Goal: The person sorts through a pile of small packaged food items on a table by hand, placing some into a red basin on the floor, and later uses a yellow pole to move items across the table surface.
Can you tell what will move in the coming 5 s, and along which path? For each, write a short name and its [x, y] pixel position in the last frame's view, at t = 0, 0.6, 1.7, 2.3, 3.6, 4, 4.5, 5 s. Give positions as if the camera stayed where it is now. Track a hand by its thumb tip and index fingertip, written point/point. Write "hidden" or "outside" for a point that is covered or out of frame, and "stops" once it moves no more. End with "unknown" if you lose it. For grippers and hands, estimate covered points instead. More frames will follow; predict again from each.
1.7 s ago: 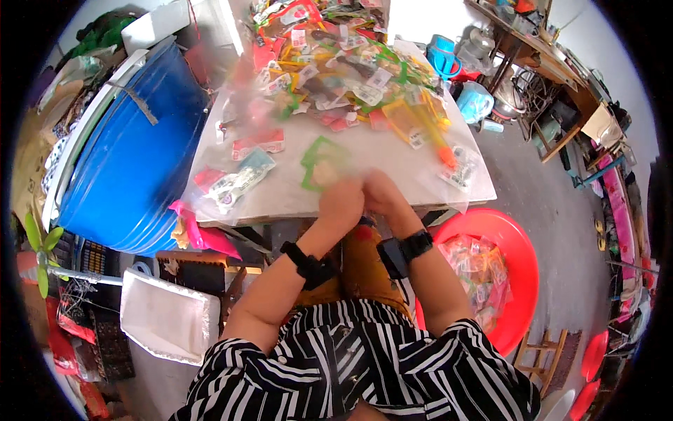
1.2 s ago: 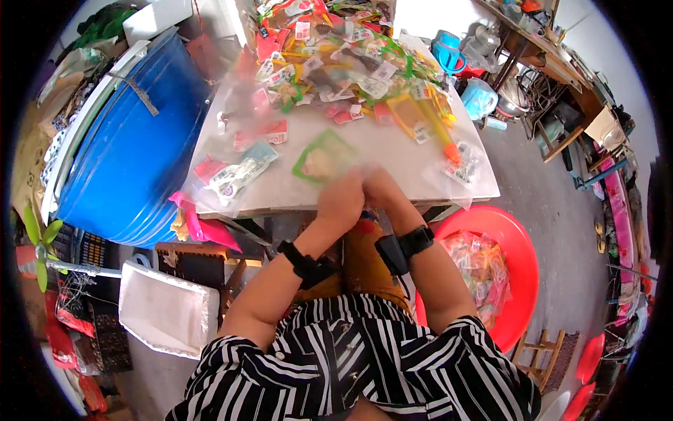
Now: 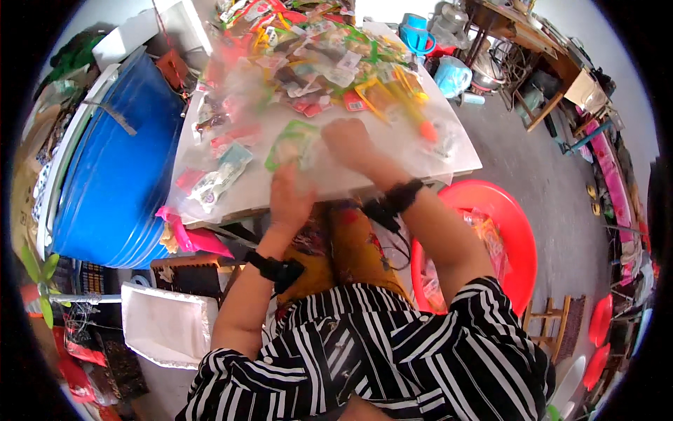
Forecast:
green-edged snack packet: [293, 146] [445, 162] hidden hidden hidden hidden hidden hidden
yellow pole with orange ends: [405, 99] [405, 99] [405, 99] [396, 94] [415, 81] [412, 82] [428, 105] [433, 124]
left hand: [312, 186]/[301, 172] [304, 190]/[293, 174] [310, 190]/[301, 175] [258, 219]/[251, 208] [311, 265]/[310, 260] stops
right hand: [332, 144]/[329, 143] [494, 143]/[494, 132] [438, 254]/[440, 247] [427, 147]/[428, 146] [442, 110]/[447, 106] [453, 125]/[456, 119] [482, 177]/[485, 167] [486, 207]/[487, 196]

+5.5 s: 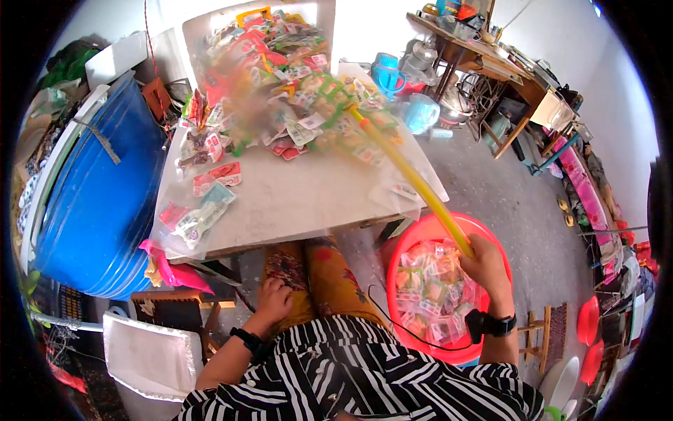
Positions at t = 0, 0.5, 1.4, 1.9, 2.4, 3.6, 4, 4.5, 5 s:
yellow pole with orange ends: [408, 172] [431, 173] [420, 182] [438, 182] [419, 185] [410, 174] [337, 138] [217, 136] [253, 153]
right hand: [465, 257]/[469, 246] [481, 266]/[486, 255] [439, 254]/[437, 242] [447, 254]/[443, 243] [432, 259]/[429, 247] [439, 251]/[433, 238] [412, 244]/[403, 223] [253, 167]/[252, 161] [310, 194]/[305, 183]

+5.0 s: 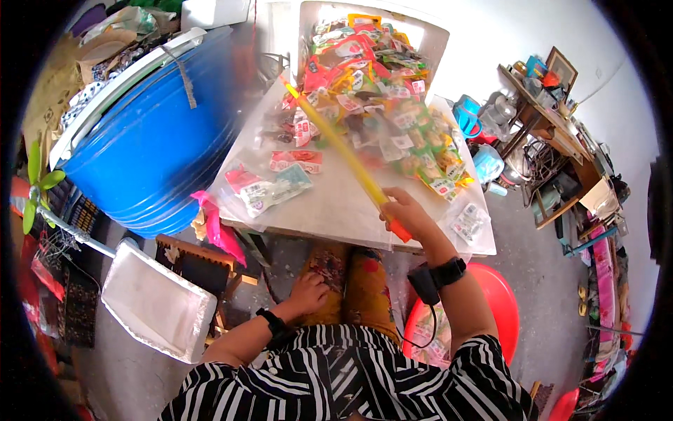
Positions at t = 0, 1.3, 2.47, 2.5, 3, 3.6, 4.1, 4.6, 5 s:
yellow pole with orange ends: [342, 151] [337, 158] [311, 156] [312, 158] [340, 198] [324, 151] [342, 175] [340, 170] [336, 160]
small green snack packet: hidden hidden hidden hidden [283, 110] [257, 128] stops
right hand: [384, 208]/[380, 196] [380, 207]/[376, 196] [358, 202]/[353, 196] [359, 203]/[353, 197] [408, 273]/[395, 259] [362, 200]/[359, 191] [394, 238]/[388, 225] [392, 243]/[385, 226] [372, 211]/[370, 203]

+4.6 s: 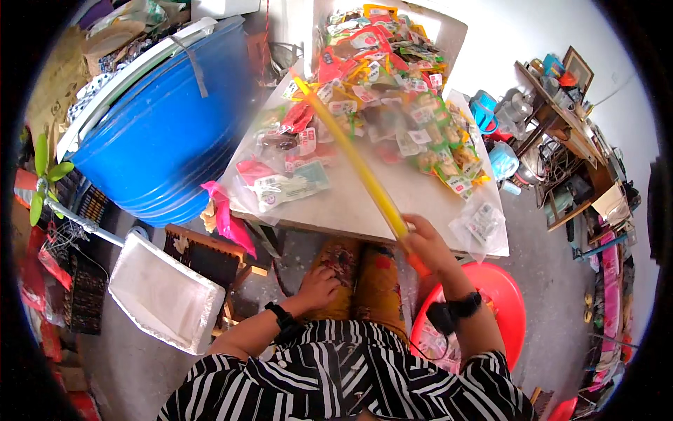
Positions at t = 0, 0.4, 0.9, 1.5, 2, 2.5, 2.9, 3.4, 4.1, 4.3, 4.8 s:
yellow pole with orange ends: [355, 163] [352, 152] [371, 114] [397, 134] [395, 168] [396, 175] [421, 158] [421, 159] [414, 133] [419, 136] [421, 146]
large red snack pouch: [366, 39] [366, 39] [366, 39] [365, 66] [355, 75] [355, 78] [349, 81] [335, 75] [365, 89] [387, 126] [420, 221]
left hand: [335, 292]/[336, 286] [337, 291]/[337, 285] [334, 290]/[334, 286] [336, 291]/[337, 285] [344, 243]/[345, 231] [347, 117]/[345, 109] [369, 102]/[355, 92] [353, 80]/[348, 80] [355, 107]/[356, 115] [370, 149]/[375, 152] [430, 245]/[438, 241]
right hand: [406, 240]/[399, 221] [387, 206]/[386, 197] [404, 183]/[404, 170] [427, 211]/[427, 197] [428, 268]/[434, 248] [426, 290]/[425, 270] [441, 302]/[438, 279] [426, 282]/[432, 262] [416, 209]/[428, 198] [418, 211]/[434, 195] [431, 254]/[436, 243]

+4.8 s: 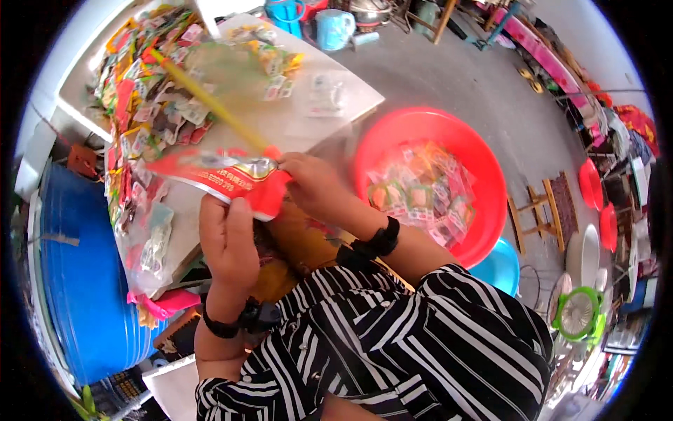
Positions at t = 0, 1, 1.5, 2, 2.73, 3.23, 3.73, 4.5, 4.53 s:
yellow pole with orange ends: [210, 103] [210, 103] [199, 93] [199, 94] [154, 172] [165, 172] [171, 177] [153, 161] [148, 164]
large red snack pouch: [226, 179] [403, 192] stops
small red snack packet: [124, 189] [124, 189] [124, 189] [124, 189] [124, 189] [124, 189] [124, 189] [142, 188] [142, 190]
left hand: [236, 200]/[245, 185] [270, 258]/[267, 254] [264, 257]/[262, 252] [277, 260]/[276, 257] [282, 259]/[279, 255] [137, 232]/[129, 224] [127, 190]/[123, 193] [154, 181]/[153, 180] [153, 180]/[152, 180]
right hand: [290, 179]/[280, 168] [445, 148]/[444, 147] [271, 146]/[269, 120] [285, 141]/[279, 121] [206, 176]/[202, 165] [255, 172]/[246, 155] [285, 192]/[276, 175] [268, 167]/[257, 156] [253, 162]/[242, 152]

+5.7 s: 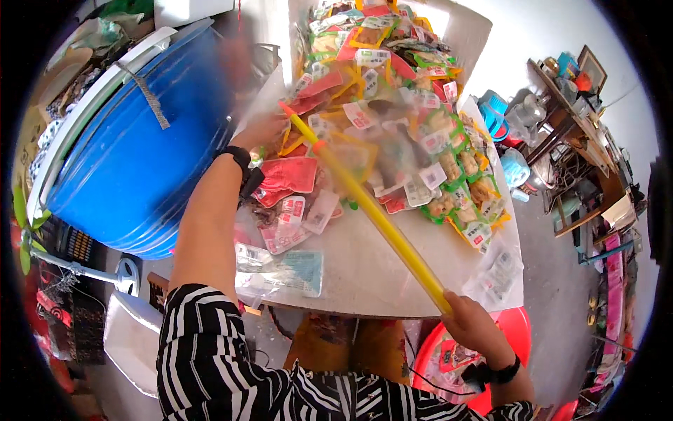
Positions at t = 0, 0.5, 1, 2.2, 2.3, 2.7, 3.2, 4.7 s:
yellow pole with orange ends: [373, 210] [374, 194] [358, 164] [400, 212] [398, 206] [348, 147] [376, 156] [376, 163]
left hand: [285, 132]/[288, 127] [293, 136]/[288, 121] [278, 139]/[275, 132] [283, 146]/[274, 129] [283, 143]/[273, 125] [304, 148]/[298, 138] [305, 148]/[298, 136] unknown
right hand: [446, 320]/[447, 297] [448, 303]/[446, 280] [429, 241]/[423, 220] [462, 327]/[465, 303] [461, 320]/[464, 296] [408, 217]/[409, 202] [446, 225]/[444, 204] [442, 242]/[441, 218]

